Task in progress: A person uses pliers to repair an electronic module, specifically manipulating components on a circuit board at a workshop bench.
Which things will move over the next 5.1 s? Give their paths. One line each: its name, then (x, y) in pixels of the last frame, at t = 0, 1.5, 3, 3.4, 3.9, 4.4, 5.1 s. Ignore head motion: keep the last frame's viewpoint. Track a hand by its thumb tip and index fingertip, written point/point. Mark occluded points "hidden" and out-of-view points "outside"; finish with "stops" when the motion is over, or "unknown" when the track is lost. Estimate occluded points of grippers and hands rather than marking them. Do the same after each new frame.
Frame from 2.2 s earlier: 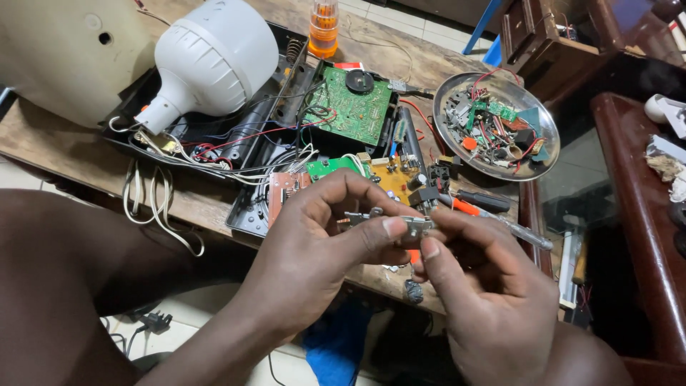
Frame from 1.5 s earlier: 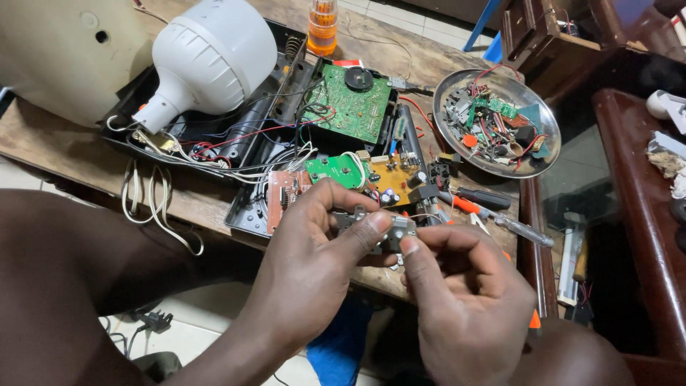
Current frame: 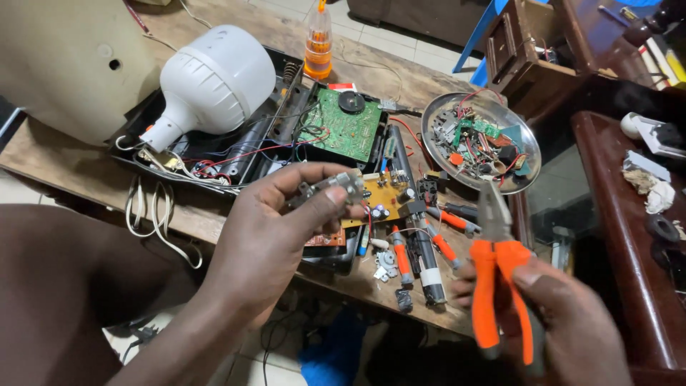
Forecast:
stamped silver metal bracket: (327, 195) (258, 247) (362, 230) (378, 253) (366, 269) (371, 242) (335, 199)
orange-handled pliers: (499, 263) (316, 332) (443, 246) (455, 245) (442, 262) (462, 239) (400, 256)
left hand: (344, 190)/(353, 175) (275, 180)/(255, 231) (367, 215)/(383, 208) (393, 247)/(411, 248) (373, 253)/(383, 258) (378, 233)/(386, 227) (342, 187)/(359, 177)
right hand: (450, 289)/(440, 281) (317, 364)/(298, 376) (404, 263)/(403, 247) (412, 251)/(420, 245) (407, 265)/(417, 266) (430, 248)/(437, 235) (378, 274)/(378, 250)

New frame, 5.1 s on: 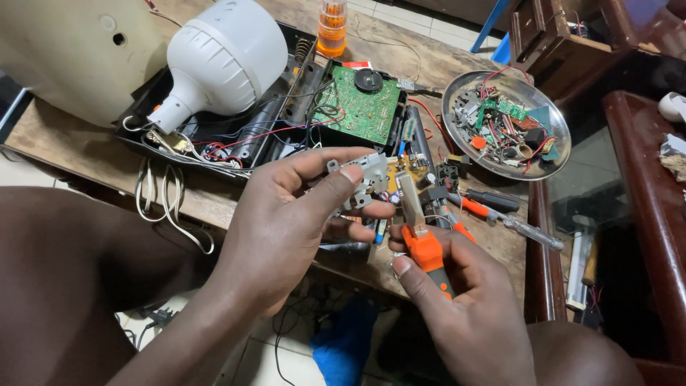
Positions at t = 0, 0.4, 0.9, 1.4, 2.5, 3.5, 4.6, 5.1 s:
stamped silver metal bracket: (354, 181) (354, 184) (354, 185) (357, 194) (355, 214) (324, 216) (347, 139) (341, 161)
orange-handled pliers: (422, 243) (420, 244) (408, 238) (403, 237) (394, 256) (366, 278) (431, 252) (404, 259)
left hand: (362, 168)/(379, 158) (368, 175)/(374, 158) (373, 174)/(377, 165) (370, 173)/(372, 182) (311, 137)/(362, 198) (293, 114)/(313, 184) (356, 163)/(346, 80) (359, 162)/(314, 137)
right hand: (397, 262)/(398, 236) (394, 261)/(388, 232) (386, 252)/(386, 232) (383, 247)/(377, 235) (361, 267)/(371, 249) (323, 286)/(327, 309) (392, 258)/(375, 235) (376, 266)/(378, 240)

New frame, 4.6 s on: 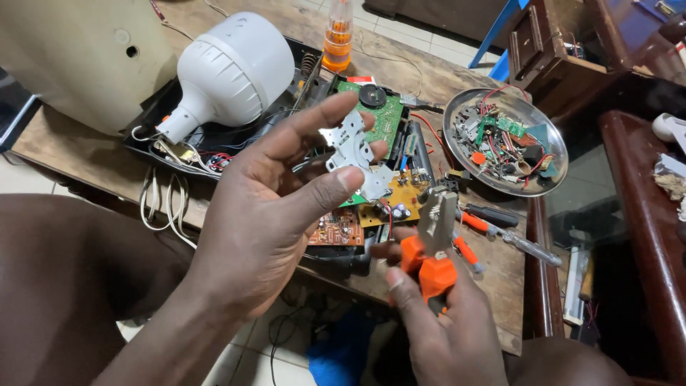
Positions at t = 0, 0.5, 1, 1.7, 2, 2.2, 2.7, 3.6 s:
stamped silver metal bracket: (355, 157) (347, 176) (354, 214) (362, 218) (363, 220) (355, 219) (363, 233) (359, 231)
orange-handled pliers: (432, 266) (405, 272) (408, 265) (403, 265) (404, 265) (407, 265) (421, 280) (440, 262)
left hand: (364, 180)/(355, 99) (365, 178)/(321, 152) (369, 187)/(327, 183) (364, 182)/(369, 202) (363, 184)/(363, 198) (366, 184)/(362, 199) (370, 186)/(376, 225) (375, 186)/(379, 201)
right hand: (394, 272)/(377, 248) (378, 279)/(379, 252) (390, 275)/(406, 234) (386, 273)/(400, 234) (386, 270)/(398, 230) (388, 276)/(399, 237) (392, 277)/(401, 240) (422, 277)/(440, 232)

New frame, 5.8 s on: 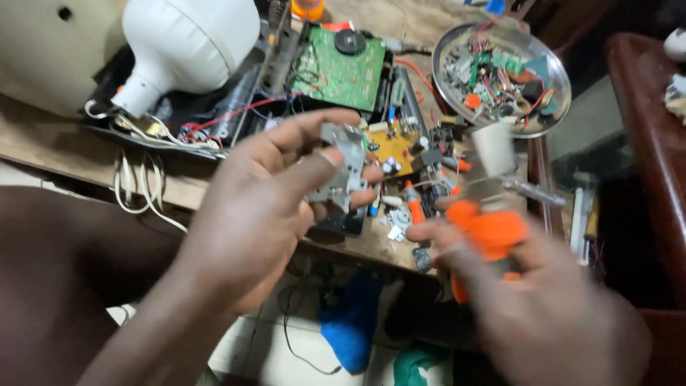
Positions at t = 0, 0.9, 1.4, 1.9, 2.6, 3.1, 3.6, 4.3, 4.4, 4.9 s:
stamped silver metal bracket: (341, 166) (341, 164) (357, 157) (358, 161) (341, 161) (343, 162) (349, 153) (366, 162) (369, 164) (354, 157)
orange-handled pliers: (491, 225) (407, 233) (390, 252) (375, 256) (393, 246) (411, 226) (418, 221) (428, 210) (431, 212) (425, 214)
left hand: (344, 152)/(362, 121) (340, 109)/(388, 135) (357, 114)/(394, 149) (360, 118)/(393, 158) (362, 162)/(390, 123) (369, 165)/(370, 93) (361, 165)/(378, 84) (393, 183)/(387, 102) (395, 183)/(388, 106) (386, 180)/(383, 106)
right hand: (444, 230)/(433, 245) (377, 246)/(400, 202) (371, 275)/(347, 256) (369, 272)/(322, 247) (383, 264)/(346, 250) (384, 237)/(398, 189) (389, 230)/(422, 183) (408, 227)/(450, 169) (411, 228)/(453, 170) (404, 226)/(445, 167)

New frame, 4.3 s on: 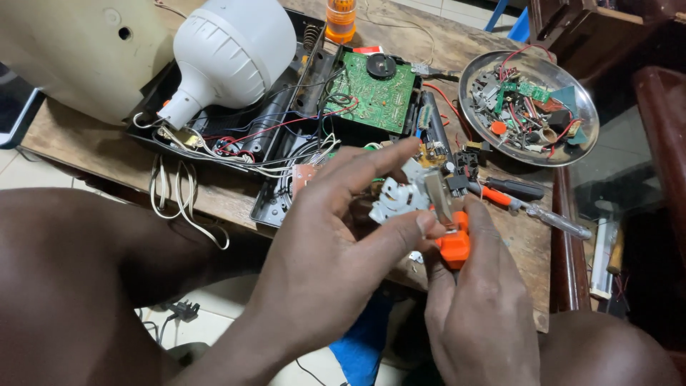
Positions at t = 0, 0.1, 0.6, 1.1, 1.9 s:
stamped silver metal bracket: (400, 194) (403, 196) (388, 188) (379, 191) (373, 180)
orange-handled pliers: (452, 238) (455, 240) (449, 241) (444, 245) (437, 249)
left hand: (427, 215)/(421, 140) (429, 216)/(421, 143) (418, 212)/(415, 142) (397, 201)/(414, 163) (388, 190)/(413, 164)
right hand: (432, 253)/(474, 199) (435, 255)/(477, 200) (429, 252)/(470, 198) (427, 262)/(458, 200) (419, 261)/(445, 207)

